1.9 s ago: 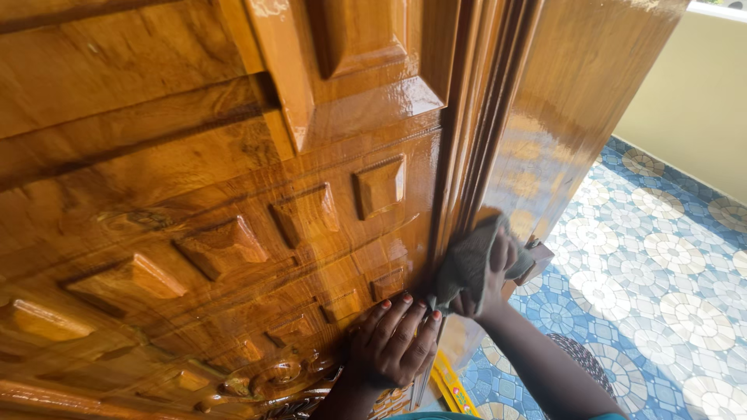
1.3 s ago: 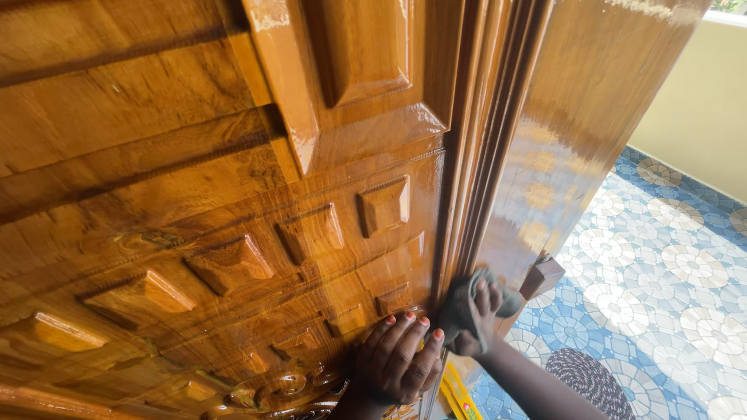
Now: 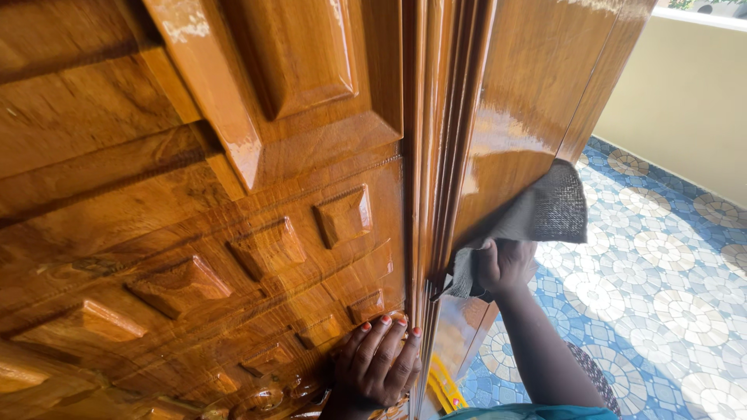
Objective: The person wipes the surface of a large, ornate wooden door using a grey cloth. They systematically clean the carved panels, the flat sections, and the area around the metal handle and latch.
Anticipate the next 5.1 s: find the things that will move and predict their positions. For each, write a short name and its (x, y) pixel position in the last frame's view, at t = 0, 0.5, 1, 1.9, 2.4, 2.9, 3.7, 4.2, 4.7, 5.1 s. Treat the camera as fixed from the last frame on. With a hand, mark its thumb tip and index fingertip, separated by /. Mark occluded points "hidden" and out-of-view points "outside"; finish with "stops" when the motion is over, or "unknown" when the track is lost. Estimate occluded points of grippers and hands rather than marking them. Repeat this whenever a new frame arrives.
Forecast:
grey cloth: (525, 228) (466, 328) (487, 273) (556, 187) (544, 220) (523, 288) (513, 285) (509, 302) (504, 323) (514, 281)
left hand: (415, 351)/(414, 328) (415, 353)/(416, 328) (420, 354)/(418, 330) (488, 296)/(489, 269) (493, 285)/(493, 262) (492, 289)/(491, 266) (479, 317)/(481, 293) (480, 324)/(483, 303) stops
right hand: (481, 248)/(486, 230) (434, 339)/(431, 312) (449, 295)/(458, 261) (525, 197)/(535, 172) (531, 231)/(531, 211) (499, 295)/(509, 274) (485, 302)/(478, 290) (480, 309)/(475, 297) (492, 335)/(481, 321) (504, 291)/(504, 275)

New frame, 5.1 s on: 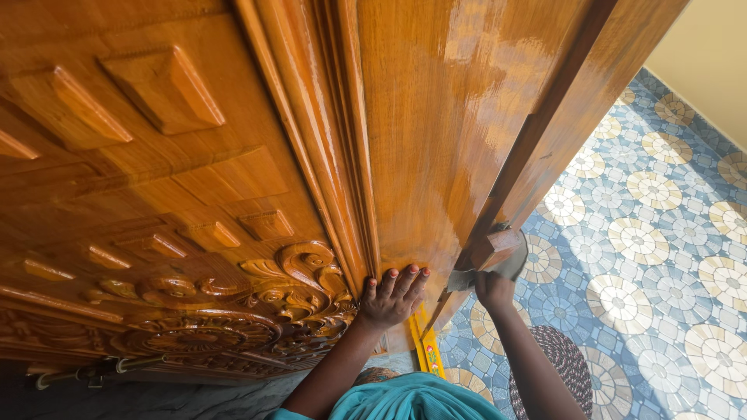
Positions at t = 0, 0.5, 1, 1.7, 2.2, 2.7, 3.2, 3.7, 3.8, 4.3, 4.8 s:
grey cloth: (495, 264) (489, 280) (487, 286) (490, 289) (488, 288) (463, 301) (425, 263) (431, 298) (435, 306) (473, 287) (463, 288)
left hand: (424, 291)/(427, 270) (423, 285)/(425, 268) (424, 289)/(426, 271) (424, 289)/(426, 272) (425, 287)/(424, 271) (422, 298)/(418, 277) (424, 339)/(400, 308) (429, 345)/(409, 305) (429, 338)/(410, 301) (425, 309)/(416, 284) (422, 296)/(419, 277)
right hand: (481, 269)/(487, 253) (492, 271)/(496, 260) (498, 271)/(497, 261) (499, 275)/(497, 270) (496, 274)/(494, 269) (458, 309)/(457, 296) (403, 270)/(398, 247) (397, 299)/(396, 284) (408, 305)/(404, 292) (456, 283)/(458, 264) (460, 289)/(462, 273)

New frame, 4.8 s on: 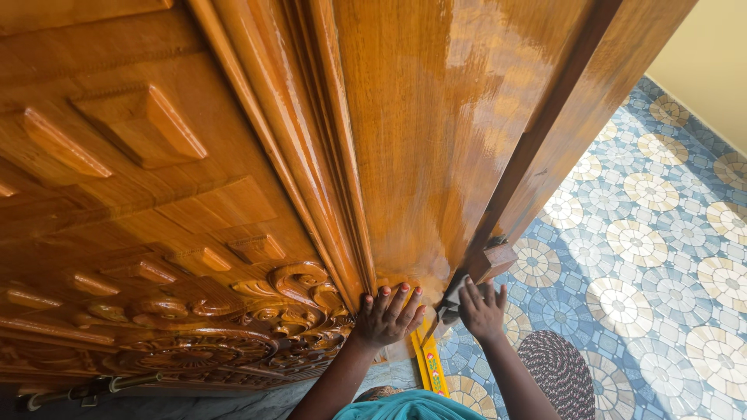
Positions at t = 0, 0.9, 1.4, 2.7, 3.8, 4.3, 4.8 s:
grey cloth: (465, 296) (507, 274) (531, 325) (89, 296) (28, 346) (4, 357) (17, 324)
left hand: (424, 307)/(420, 289) (416, 313)/(417, 293) (337, 346)/(333, 330) outside (11, 372)/outside outside (38, 319)/(11, 305)
right hand: (462, 297)/(464, 281) (515, 259)/(521, 244) (506, 298)/(506, 277) (46, 350)/(44, 298) (5, 373)/outside (68, 342)/(33, 324) (120, 314)/(104, 278)

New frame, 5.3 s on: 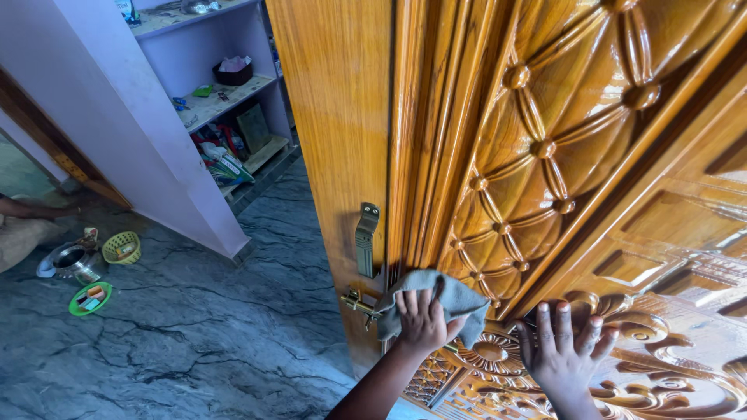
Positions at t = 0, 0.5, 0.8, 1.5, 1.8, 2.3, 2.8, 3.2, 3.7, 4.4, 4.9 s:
grey cloth: (432, 303) (467, 228) (458, 288) (436, 254) (479, 298) (427, 273) (450, 321) (427, 271) (452, 309) (471, 288) (425, 268)
left hand: (462, 317)/(437, 291) (519, 250)/(473, 220) (489, 303)/(482, 278) (484, 263)/(450, 226) (522, 322)/(499, 296) (468, 285)/(443, 252) (478, 322)/(469, 309) (464, 276)/(436, 243) (491, 322)/(474, 288) (509, 305)/(489, 277) (461, 275)/(438, 253)
right hand: (519, 327)/(544, 303) (521, 334)/(536, 315) (527, 335)/(538, 320) (530, 337)/(543, 318) (533, 338)/(545, 318) (521, 346)/(531, 322) (526, 351)/(529, 330) (526, 345)/(531, 324) stops

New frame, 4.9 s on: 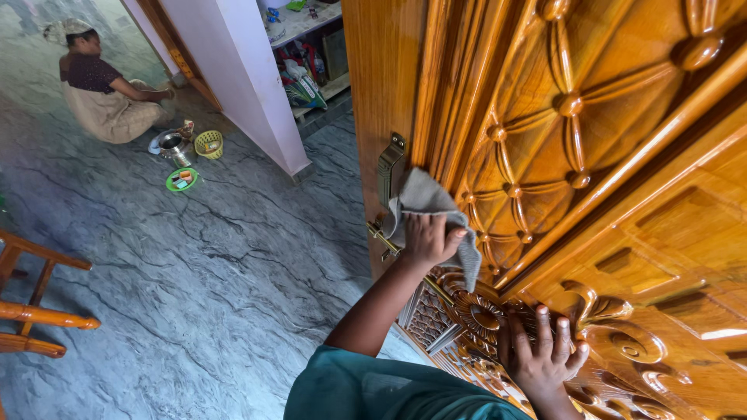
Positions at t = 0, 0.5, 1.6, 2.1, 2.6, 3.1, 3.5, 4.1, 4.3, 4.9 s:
grey cloth: (432, 219) (454, 274) (440, 238) (489, 281) (439, 238) (461, 286) (430, 227) (491, 320) (467, 299) (416, 262)
left hand: (463, 236)/(452, 210) (489, 295)/(486, 269) (474, 257)/(466, 235) (524, 321)/(531, 290) (475, 264)/(473, 227) (490, 314)/(500, 287) (458, 253)/(457, 212) (499, 356)/(511, 323) (478, 333)/(490, 303) (438, 270)/(423, 248)
right hand: (503, 326)/(515, 308) (504, 326)/(515, 310) (503, 329)/(513, 315) (498, 333)/(510, 331) (499, 332)/(509, 325) (497, 332)/(507, 327) (505, 341)/(514, 328) (537, 365)/(565, 356) stops

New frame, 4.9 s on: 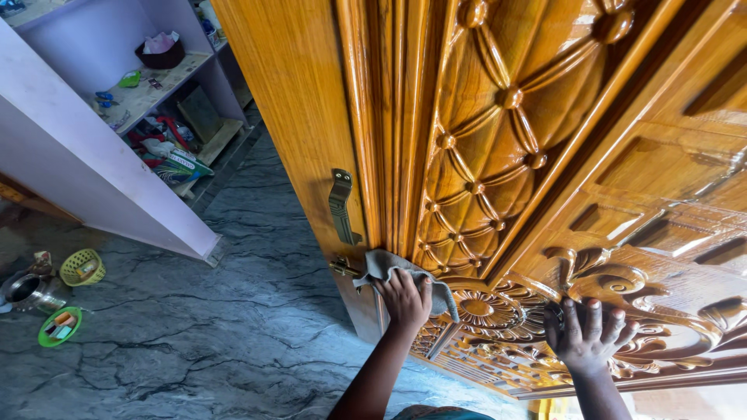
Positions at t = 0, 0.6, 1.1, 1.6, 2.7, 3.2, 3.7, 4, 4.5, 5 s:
grey cloth: (404, 282) (447, 250) (551, 208) (595, 250) (704, 238) (699, 253) (614, 256) (689, 317) (520, 292) (586, 312)
left hand: (428, 279)/(402, 266) (493, 270)/(473, 233) (628, 240)/(594, 191) (676, 280)/(659, 227) outside (741, 295)/outside (694, 280)/(664, 219) outside (568, 311)/(564, 271) (651, 347)/(650, 306)
right hand: (547, 315)/(569, 296) (546, 313)/(567, 295) (550, 326)/(567, 308) (655, 352)/(677, 343) outside outside outside outside outside outside

